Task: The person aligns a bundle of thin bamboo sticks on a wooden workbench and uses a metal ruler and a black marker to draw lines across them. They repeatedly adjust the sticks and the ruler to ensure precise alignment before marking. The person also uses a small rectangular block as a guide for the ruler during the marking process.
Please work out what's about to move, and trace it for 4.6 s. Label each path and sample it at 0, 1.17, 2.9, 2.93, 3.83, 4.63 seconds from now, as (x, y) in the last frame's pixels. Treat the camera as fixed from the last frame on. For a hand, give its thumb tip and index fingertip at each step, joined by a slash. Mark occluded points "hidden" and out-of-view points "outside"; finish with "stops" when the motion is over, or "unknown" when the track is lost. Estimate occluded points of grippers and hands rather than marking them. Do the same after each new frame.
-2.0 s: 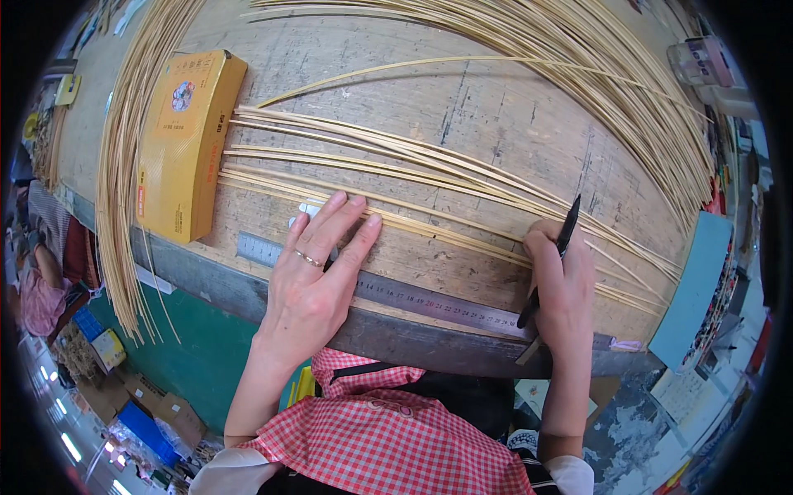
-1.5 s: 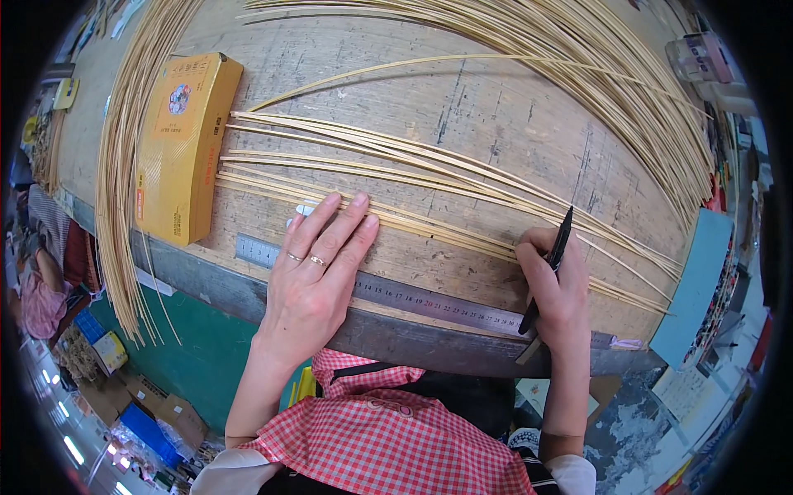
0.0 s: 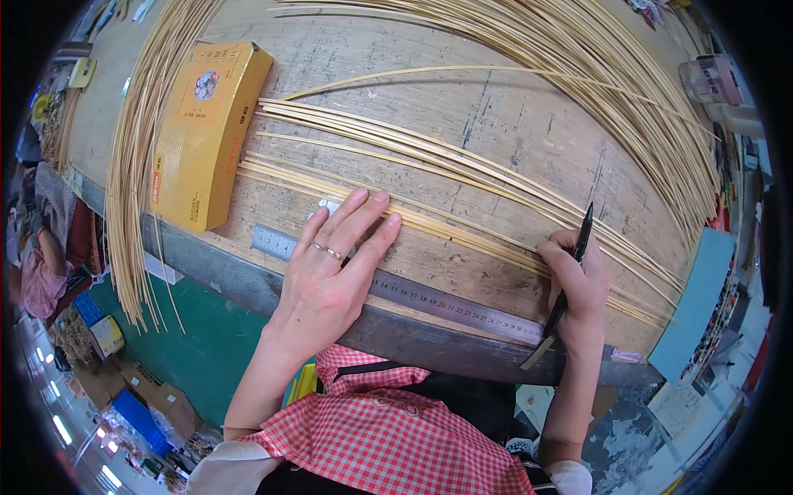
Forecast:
black marker pen: (570, 270) (584, 270) (576, 271) (576, 271) (585, 265) (595, 230)
right hand: (544, 276)/(545, 252) (554, 270)/(557, 245) (546, 273)/(548, 248) (545, 273)/(547, 249) (554, 263)/(556, 240) (575, 225)/(579, 210)

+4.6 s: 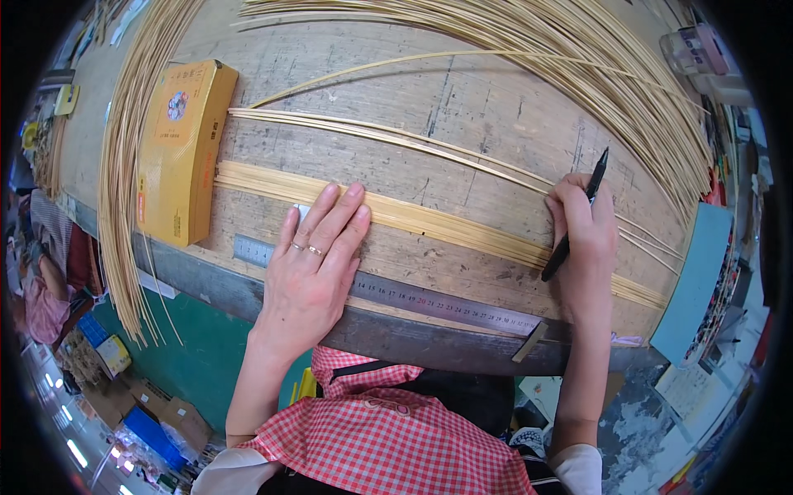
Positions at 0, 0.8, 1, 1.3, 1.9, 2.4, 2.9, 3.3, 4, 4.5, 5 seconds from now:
black marker pen: (579, 214) (565, 251) (582, 231) (583, 222) (572, 239) (584, 204) (582, 237) (576, 242) (621, 98) (614, 74) (648, 105)
curved bamboo stick: (493, 52) (493, 52) (493, 52) (493, 52) (493, 52) (493, 52) (493, 52) (493, 52) (489, 53) (483, 22) (478, 39)
thin bamboo stick: (446, 145) (446, 145) (446, 145) (446, 145) (446, 145) (448, 141) (448, 197) (453, 205) hidden hidden hidden
thin bamboo stick: hidden (445, 152) (445, 152) (445, 151) (446, 196) hidden hidden hidden hidden hidden hidden
right hand: (557, 210)/(559, 195) (538, 257)/(536, 235) (552, 228)/(554, 216) (559, 214)/(562, 201) (549, 247)/(542, 226) (562, 192)/(565, 185) (556, 238)/(552, 224) (553, 249)/(552, 233) (607, 97)/(596, 69) (599, 72)/(592, 49) (628, 87)/(626, 69)

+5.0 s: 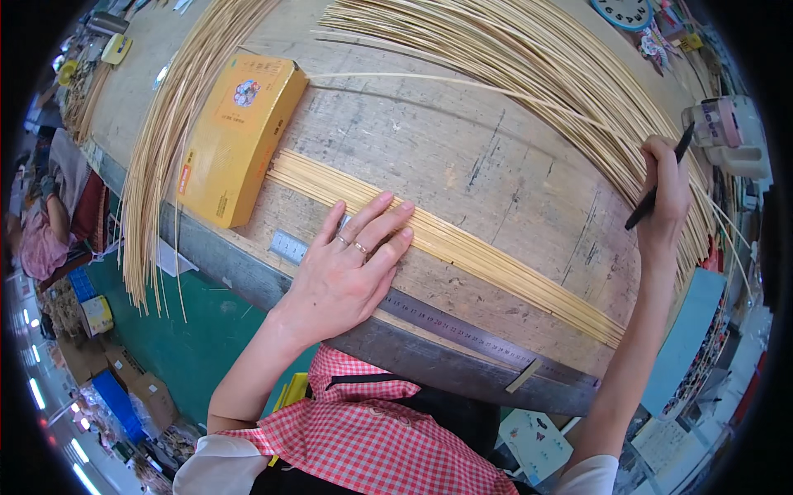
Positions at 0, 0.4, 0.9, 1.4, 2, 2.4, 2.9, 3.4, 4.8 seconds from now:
black marker pen: (660, 177) (673, 198) (636, 251) (586, 286) (650, 163) (658, 278) (587, 281) (517, 311) (507, 306)
thin bamboo stick: hidden hidden (516, 198) (494, 242) hidden hidden hidden hidden hidden
thin bamboo stick: hidden hidden hidden hidden hidden (537, 182) (486, 230) hidden hidden
left hand: (383, 272)/(407, 236) (380, 269)/(406, 236) (384, 272)/(408, 237) (379, 267)/(401, 237) (374, 265)/(402, 235) (383, 268)/(405, 235) (380, 269)/(402, 235) (376, 265)/(407, 234) (385, 287)/(423, 223)
right hand: (646, 159)/(647, 144) (659, 173)/(661, 161) (609, 238)/(615, 237) (563, 285)/(569, 280) (644, 157)/(643, 138) (643, 258)/(646, 250) (568, 286)/(567, 268) (502, 308)/(493, 273) (498, 307)/(487, 265)

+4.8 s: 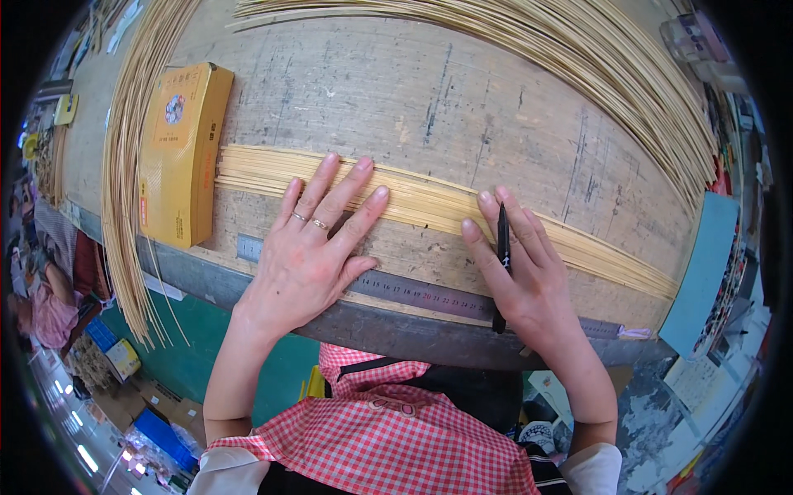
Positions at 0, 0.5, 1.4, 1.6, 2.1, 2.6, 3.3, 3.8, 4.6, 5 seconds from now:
black marker pen: (502, 265) (500, 266) (510, 264) (507, 266) (503, 260) (497, 256) (557, 232) (558, 230) (568, 240) (574, 241)
left hand: (365, 268)/(386, 191) (365, 268)/(384, 192) (367, 280)/(386, 217) (375, 279)/(384, 213) (378, 280)/(387, 212) (375, 278)/(386, 214) (365, 274)/(378, 214) (364, 271)/(375, 209) (362, 272)/(385, 212) (365, 272)/(388, 213)
right hand: (492, 266)/(470, 222) (491, 267)/(468, 227) (493, 260)/(478, 229) (493, 258)/(480, 231) (489, 257)/(467, 217) (486, 255)/(463, 207) (536, 237)/(532, 209) (543, 234)/(540, 212) (549, 240)/(544, 214) (546, 244)/(547, 218)

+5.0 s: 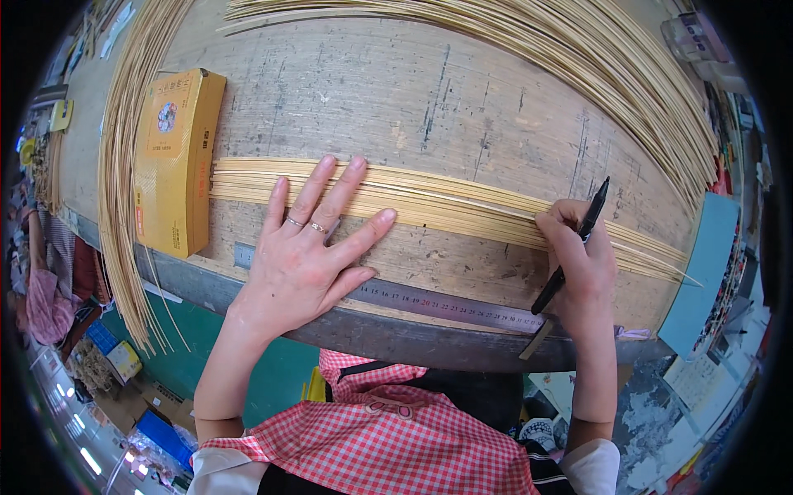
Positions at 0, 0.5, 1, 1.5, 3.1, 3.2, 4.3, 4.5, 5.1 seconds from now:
black marker pen: (574, 245) (571, 250) (502, 261) (506, 261) (461, 262) (452, 259) (667, 286) stops
flat bundle of thin bamboo sticks: (428, 202) (424, 203) (427, 202) (431, 196) (407, 200) (414, 204) (427, 197) (442, 199) (441, 199)
left hand: (364, 277)/(386, 218) (360, 278)/(382, 218) (367, 277)/(384, 219) (373, 277)/(377, 185) (358, 258)/(360, 171) (374, 267)/(373, 177) (391, 272)/(382, 178) (405, 275)/(395, 181) (406, 273)/(396, 178)
right hand: (546, 248)/(546, 222) (542, 244)/(539, 216) (484, 263)/(459, 222) (487, 257)/(465, 224) (467, 270)/(439, 225) (441, 269)/(412, 220) (671, 276)/(678, 267) stops

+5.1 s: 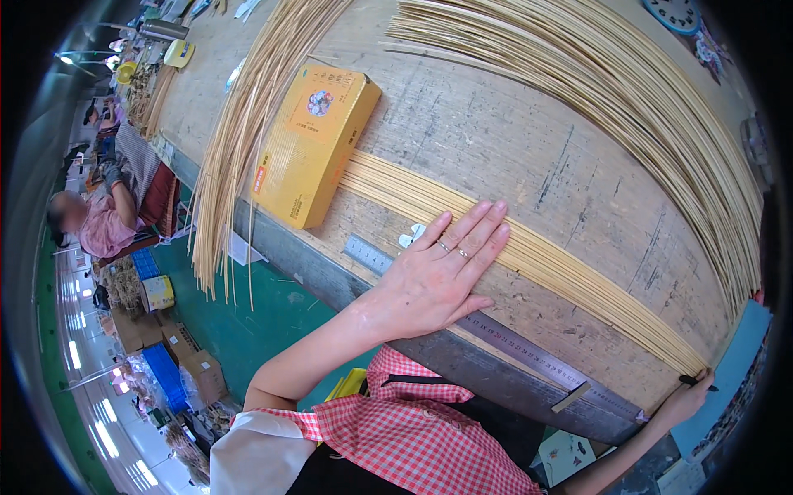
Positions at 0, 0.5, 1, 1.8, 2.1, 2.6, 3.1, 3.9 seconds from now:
black marker pen: (698, 384) (674, 386) (558, 311) (552, 308) (650, 387) (590, 420) (551, 296) (557, 325)
small green rectangular block: (570, 398) (570, 398) (570, 398) (570, 398) (570, 398) (569, 397) (510, 261) (502, 262)
left hand: (485, 306)/(504, 225) (480, 306)/(504, 226) (477, 306)/(503, 226) (456, 297)/(483, 218) (443, 284)/(474, 214) (454, 289)/(476, 214) (457, 298)/(483, 220) (454, 297)/(482, 221)
right hand: (703, 374)/(711, 368) (683, 367)/(701, 345) (540, 311)/(538, 264) (535, 311)/(533, 266) (619, 361)/(648, 332) (547, 413)/(579, 395) (504, 305)/(523, 255) (539, 328)/(542, 282)

